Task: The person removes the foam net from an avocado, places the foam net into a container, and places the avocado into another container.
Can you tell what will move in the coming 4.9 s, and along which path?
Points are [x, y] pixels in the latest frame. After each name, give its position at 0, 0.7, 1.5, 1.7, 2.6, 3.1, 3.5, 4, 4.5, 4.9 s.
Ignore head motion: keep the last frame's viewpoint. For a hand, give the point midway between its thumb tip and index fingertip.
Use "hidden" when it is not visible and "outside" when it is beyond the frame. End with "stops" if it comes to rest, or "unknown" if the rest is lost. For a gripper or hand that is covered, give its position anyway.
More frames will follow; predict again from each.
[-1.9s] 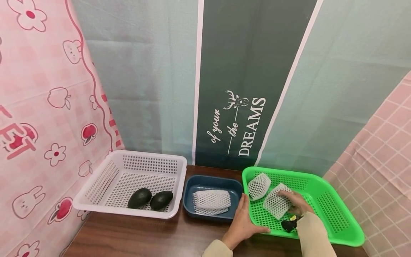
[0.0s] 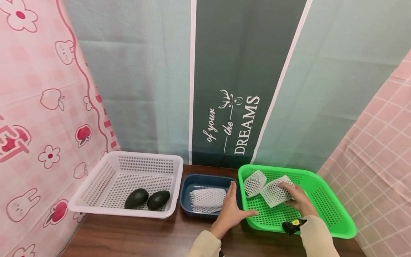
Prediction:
white foam net: [277, 191] [280, 188] [274, 183] [272, 183] [259, 188] [253, 193] [249, 196] [242, 199] [237, 200] [233, 202]
dark green avocado: [276, 191] [279, 188] [274, 182] [272, 182] [258, 188] [252, 192] [247, 195] [241, 199] [237, 200] [233, 202]
right hand: [287, 186] [292, 182] [286, 177] [286, 177] [274, 182] [269, 187] [265, 190] [257, 192] [253, 193] [251, 197]

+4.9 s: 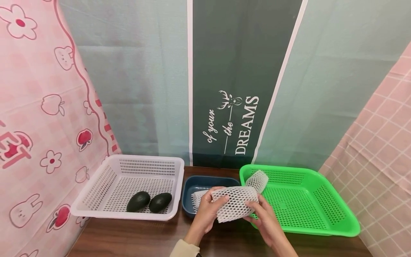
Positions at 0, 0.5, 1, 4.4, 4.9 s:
white foam net: [235, 203] [233, 210] [226, 220] hidden hidden
dark green avocado: [235, 203] [233, 210] [226, 220] hidden hidden
left hand: [232, 195] [230, 202] [223, 213] unknown
right hand: [253, 197] [251, 206] [245, 217] unknown

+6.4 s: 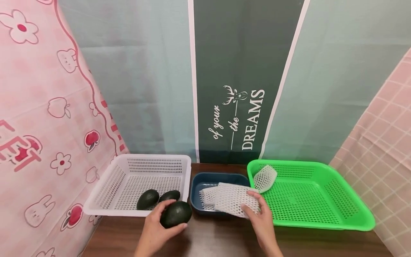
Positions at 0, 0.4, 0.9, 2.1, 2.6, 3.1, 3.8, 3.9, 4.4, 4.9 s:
white foam net: [236, 200] [226, 191] [223, 190] [220, 192] [219, 196] stops
dark green avocado: [176, 214] [158, 199] [137, 189] [130, 183] [130, 188] [132, 193] [130, 200] stops
left hand: [183, 215] [166, 200] [143, 188] [134, 185] [131, 193] [132, 199] [134, 197] [134, 197] [132, 196] [132, 190]
right hand: [250, 200] [238, 190] [233, 187] [230, 190] [228, 194] [226, 198] [225, 201] [225, 201] [226, 199] [226, 189]

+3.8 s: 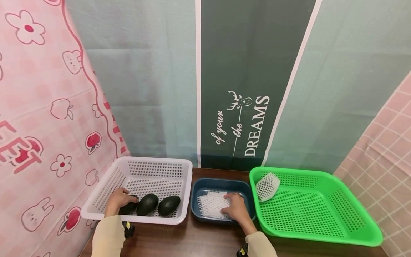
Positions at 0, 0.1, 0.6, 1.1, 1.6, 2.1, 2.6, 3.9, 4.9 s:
left hand: [133, 201] [133, 201] [132, 200] [132, 194] [135, 177] [150, 169] [171, 171] [216, 188] [243, 204]
right hand: [226, 208] [226, 208] [227, 206] [228, 196] [228, 188] [235, 181] [249, 175] [276, 176] [276, 174]

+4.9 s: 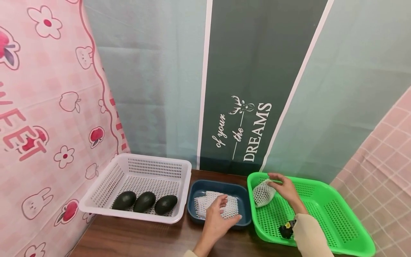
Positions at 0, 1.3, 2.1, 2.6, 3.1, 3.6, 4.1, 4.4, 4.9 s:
avocado in white foam net: [263, 193] [263, 193] [267, 197] [267, 198] [266, 198] [266, 198] [267, 198] [269, 196] [274, 192]
left hand: [239, 208] [264, 226] [268, 222] [269, 221] [269, 221] [269, 221] [270, 221] [269, 219] [270, 213]
right hand: [274, 180] [275, 186] [276, 192] [272, 194] [271, 195] [270, 196] [272, 194] [275, 191] [279, 187]

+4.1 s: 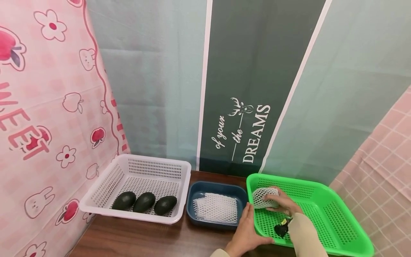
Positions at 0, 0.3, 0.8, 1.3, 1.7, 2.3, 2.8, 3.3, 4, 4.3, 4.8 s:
avocado in white foam net: [265, 198] [266, 194] [270, 190] [271, 189] [271, 192] [269, 198] [263, 206] [259, 210] [248, 211] [243, 212] [236, 215]
left hand: [268, 221] [267, 220] [269, 213] [269, 206] [262, 201] [253, 202] [250, 201] [255, 205] [243, 205] [238, 207] [230, 209]
right hand: [272, 195] [275, 192] [278, 189] [278, 188] [279, 191] [278, 199] [272, 207] [269, 211] [266, 208] [262, 209] [254, 216]

